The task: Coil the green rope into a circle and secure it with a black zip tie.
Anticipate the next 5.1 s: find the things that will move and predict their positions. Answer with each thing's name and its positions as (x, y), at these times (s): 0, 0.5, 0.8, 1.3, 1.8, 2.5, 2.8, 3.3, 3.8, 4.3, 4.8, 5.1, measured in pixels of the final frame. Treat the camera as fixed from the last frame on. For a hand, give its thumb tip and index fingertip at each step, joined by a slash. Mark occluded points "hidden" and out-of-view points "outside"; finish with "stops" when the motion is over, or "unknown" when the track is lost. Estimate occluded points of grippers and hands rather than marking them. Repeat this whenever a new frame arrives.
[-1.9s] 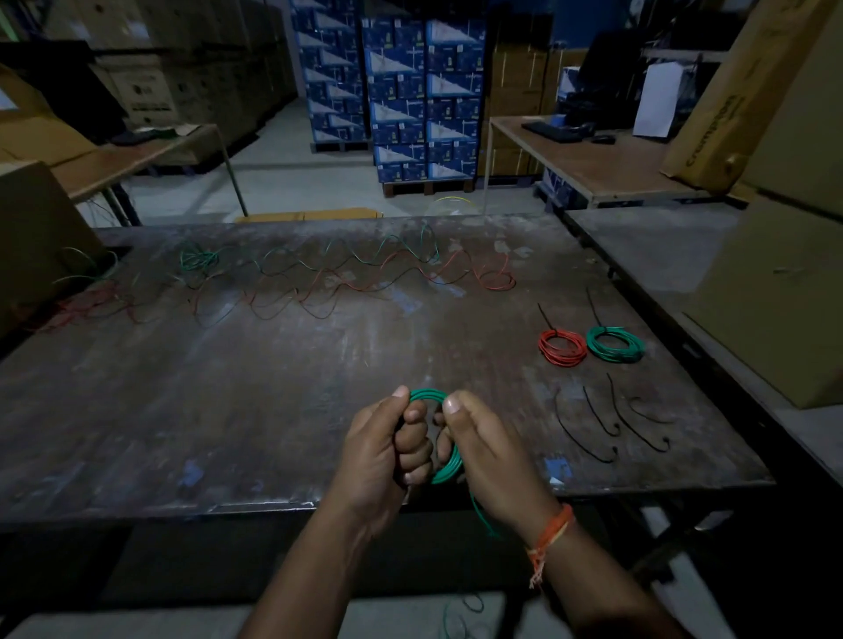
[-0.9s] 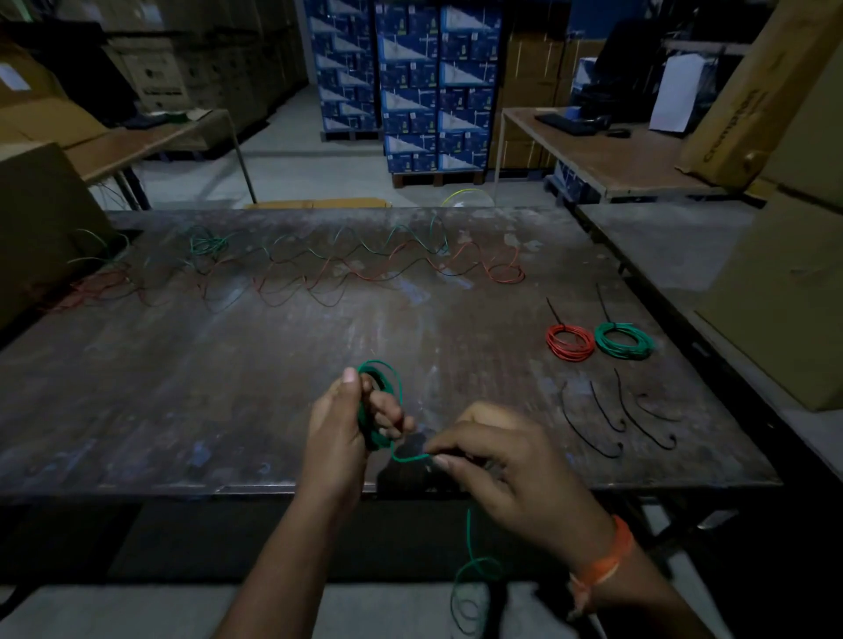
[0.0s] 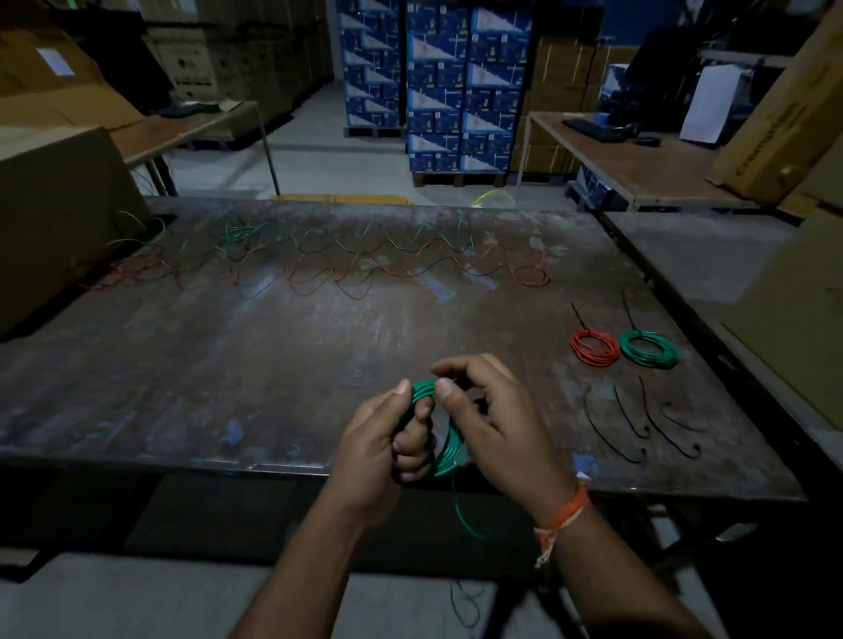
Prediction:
green rope: (437, 427) (442, 453) (476, 460) (556, 466) (572, 456) (394, 432) (301, 440) (278, 425) (308, 420) (370, 455) (376, 486) (354, 499)
left hand: (412, 377)/(425, 413) (432, 410)/(451, 440) (466, 418)/(479, 447) (534, 418)/(552, 452) (541, 408)/(561, 443) (357, 391)/(359, 420) (263, 404)/(259, 428) (255, 383)/(269, 406) (297, 386)/(303, 426) (341, 407)/(350, 443) (366, 439)/(380, 472) (338, 436)/(340, 482)
right hand: (443, 380)/(434, 377) (468, 386)/(453, 429) (499, 395)/(484, 439) (564, 396)/(552, 444) (596, 420)/(597, 463) (455, 440)/(453, 477) (433, 497)/(433, 507) (325, 500)/(320, 493) (344, 467)/(337, 459) (370, 404)/(372, 398) (414, 401)/(412, 461) (393, 409)/(386, 474)

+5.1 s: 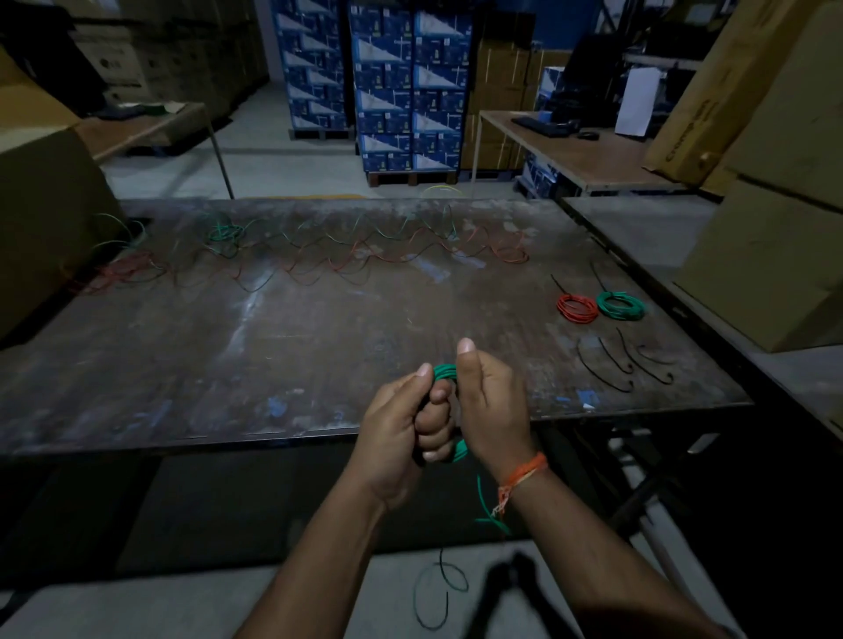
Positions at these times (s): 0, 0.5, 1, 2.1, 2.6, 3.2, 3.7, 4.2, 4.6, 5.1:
green rope: (448, 411) (416, 394) (384, 392) (569, 379) (647, 401) (637, 404) (582, 378) (570, 360) (582, 365) (613, 375)
left hand: (430, 362)/(439, 396) (377, 353)/(386, 377) (351, 354)/(367, 369) (538, 340)/(562, 367) (631, 358)/(661, 392) (618, 363)/(636, 388) (551, 350)/(568, 361) (532, 331)/(566, 347) (570, 339)/(572, 365) (592, 339)/(611, 363)
right hand: (466, 341)/(467, 392) (449, 363)/(447, 397) (447, 451)/(445, 449) (592, 341)/(564, 349) (664, 349)/(637, 389) (657, 352)/(641, 396) (627, 410)/(636, 421) (634, 412)/(612, 406) (615, 348)/(609, 342) (620, 320)/(597, 352)

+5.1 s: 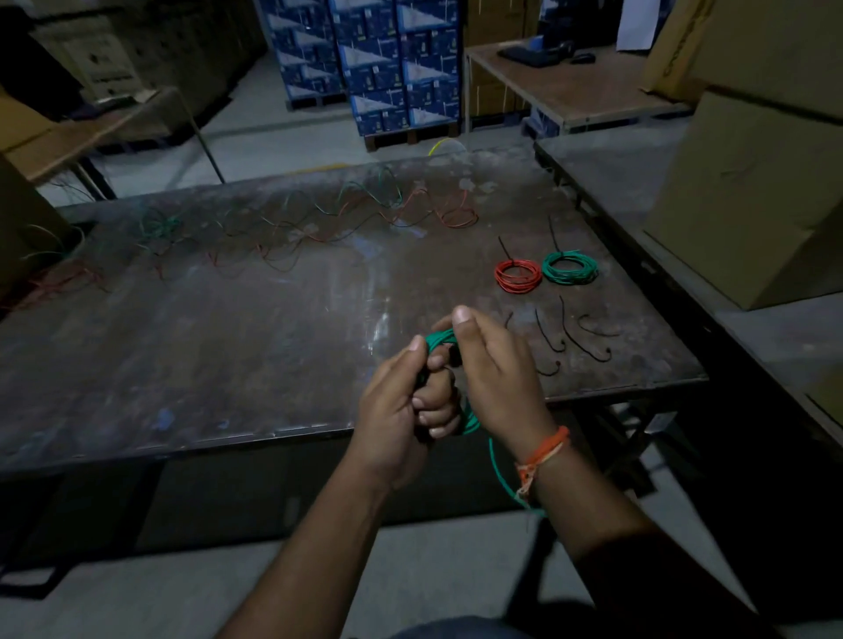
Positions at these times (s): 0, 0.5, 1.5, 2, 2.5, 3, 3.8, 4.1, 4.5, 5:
green rope: (450, 379) (472, 385) (406, 341) (412, 361) (304, 352) (261, 379) (401, 340) (439, 308) (451, 299) (454, 302)
left hand: (422, 338)/(437, 368) (444, 338)/(457, 373) (392, 315)/(406, 347) (386, 331)/(390, 364) (299, 325)/(279, 348) (242, 348)/(226, 375) (400, 299)/(393, 323) (429, 273)/(431, 293) (443, 266)/(441, 284) (451, 274)/(444, 291)
right hand: (460, 309)/(446, 348) (479, 311)/(486, 364) (426, 389)/(433, 389) (423, 314)/(421, 315) (339, 307)/(329, 307) (293, 359)/(281, 356) (424, 302)/(404, 312) (468, 273)/(448, 301) (476, 269)/(464, 297) (462, 283)/(471, 294)

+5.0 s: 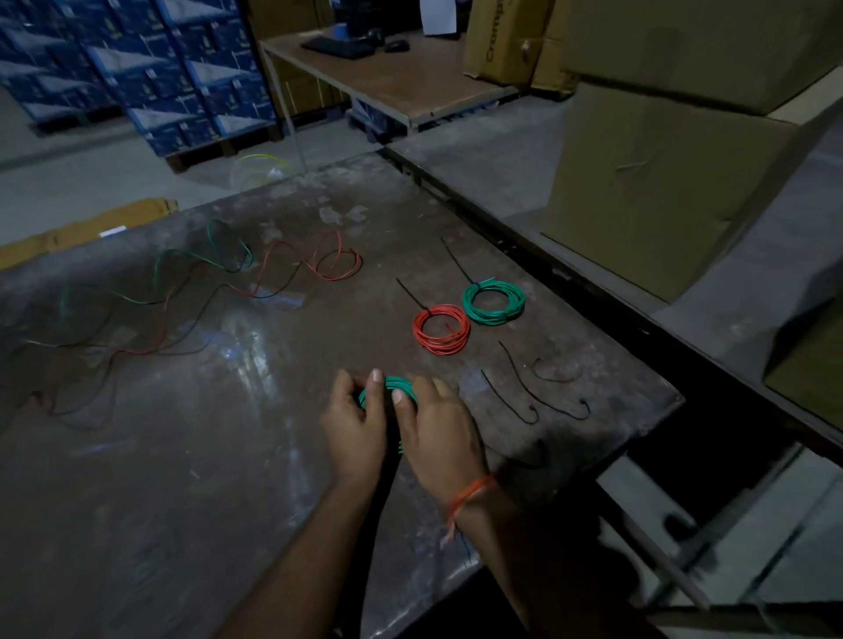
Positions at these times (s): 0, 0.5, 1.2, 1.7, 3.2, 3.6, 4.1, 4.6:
black zip tie: (504, 456) (466, 423) (438, 369) (417, 408) (387, 377) (382, 367) (376, 373) (374, 374)
left hand: (373, 371)/(370, 396) (368, 371)/(368, 390) (366, 372)/(367, 396) (356, 378)/(364, 390) (374, 382)/(379, 393) (377, 373)/(375, 394) stops
right hand: (399, 389)/(407, 386) (474, 423)/(472, 414) (428, 401)/(425, 399) (410, 423)/(403, 417) (397, 404)/(381, 398) (406, 367)/(399, 351) (397, 377)/(393, 374) (388, 377)/(393, 383)

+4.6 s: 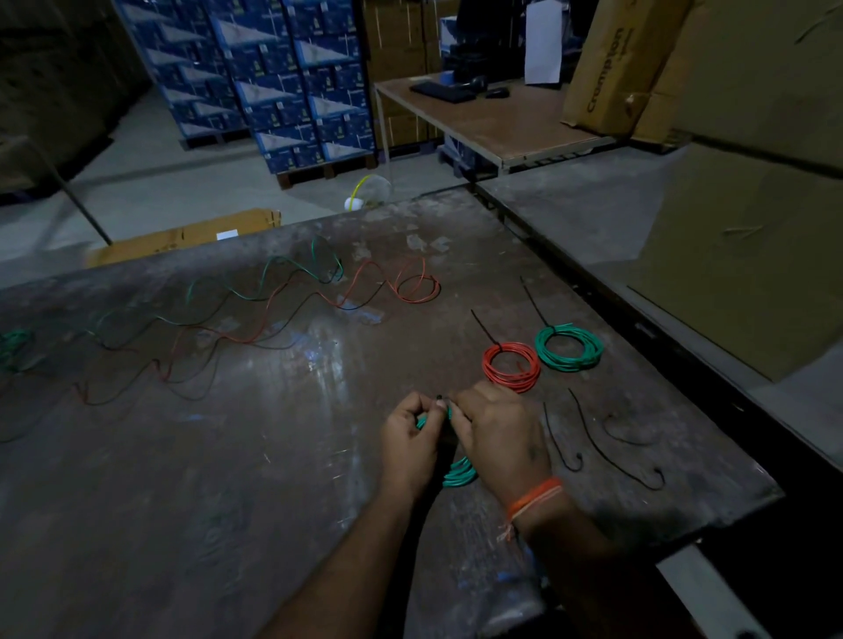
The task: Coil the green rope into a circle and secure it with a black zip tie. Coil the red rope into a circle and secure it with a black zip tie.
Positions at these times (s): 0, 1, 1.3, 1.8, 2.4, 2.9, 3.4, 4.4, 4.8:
green rope: (449, 448) (452, 447) (456, 447) (458, 448) (462, 448) (444, 405) (465, 367) (458, 374) (458, 374)
black zip tie: (444, 399) (446, 398) (442, 399) (438, 392) (453, 356) (414, 333) (440, 318) (423, 333) (423, 333)
left hand: (445, 403)/(438, 425) (445, 402)/(442, 421) (446, 403)/(447, 419) (448, 404)/(450, 419) (455, 402)/(454, 425) (432, 365)/(444, 381) (443, 351)/(445, 350) (285, 356)/(284, 350) (145, 361)/(86, 342)
right hand: (456, 405)/(459, 411) (458, 403)/(453, 406) (450, 370)/(467, 403) (433, 391)/(445, 398) (457, 306)/(450, 322) (448, 357)/(456, 343) (462, 418)/(463, 401) (347, 322)/(353, 309) (329, 279)/(370, 254)

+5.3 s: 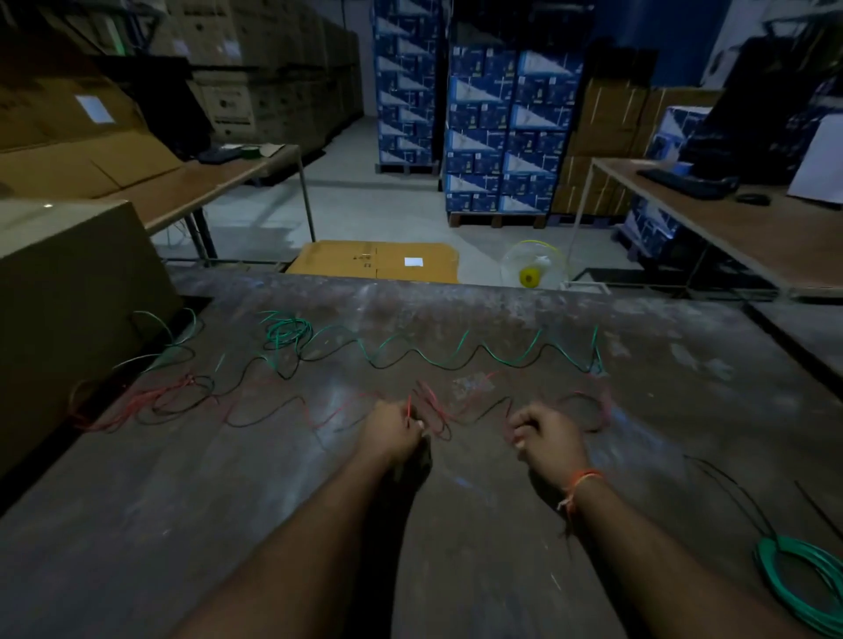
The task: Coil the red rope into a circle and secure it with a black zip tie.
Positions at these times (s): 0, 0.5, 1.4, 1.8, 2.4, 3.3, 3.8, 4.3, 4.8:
red rope: (428, 408) (456, 606) (277, 541) (280, 638) outside outside hidden hidden hidden
left hand: (420, 426)/(416, 424) (455, 624)/(454, 629) (195, 518)/(204, 520) (205, 443)/(201, 400) (196, 557)/(192, 522) outside outside unknown
right hand: (534, 441)/(512, 435) (566, 634)/outside (524, 613)/(510, 618) (492, 581)/(483, 594) (501, 638)/(482, 638) outside unknown

